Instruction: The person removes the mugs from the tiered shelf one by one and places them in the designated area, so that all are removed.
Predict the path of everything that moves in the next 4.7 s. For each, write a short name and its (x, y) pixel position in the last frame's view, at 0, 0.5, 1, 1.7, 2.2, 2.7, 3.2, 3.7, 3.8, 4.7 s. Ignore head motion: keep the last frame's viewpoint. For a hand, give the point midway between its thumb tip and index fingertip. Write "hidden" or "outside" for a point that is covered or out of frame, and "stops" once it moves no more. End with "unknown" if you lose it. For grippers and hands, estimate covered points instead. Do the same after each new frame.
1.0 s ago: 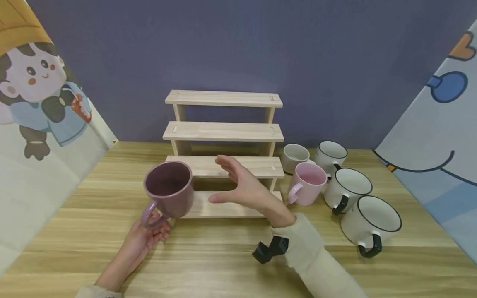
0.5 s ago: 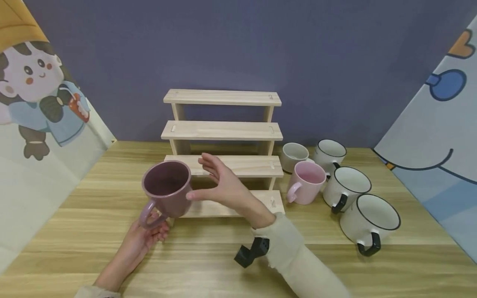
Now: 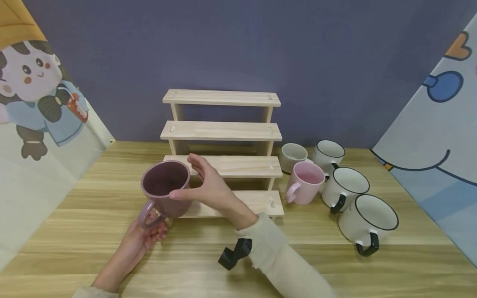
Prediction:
purple mug: (167, 190) (167, 190) (166, 189) (166, 189) (168, 190) (174, 193) (185, 195) (198, 201) (202, 203) (252, 204)
right hand: (182, 173) (170, 176) (166, 179) (165, 179) (167, 180) (173, 183) (184, 186) (199, 192) (202, 193) (254, 195)

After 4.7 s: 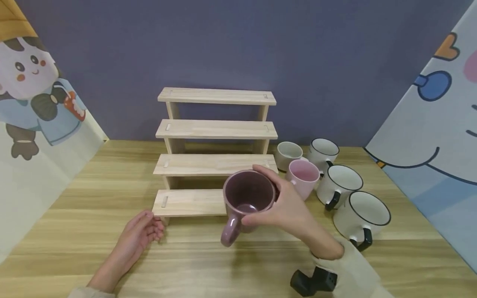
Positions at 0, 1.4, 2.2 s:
purple mug: (248, 202) (313, 214) (319, 214)
right hand: (251, 193) (317, 203) (325, 203)

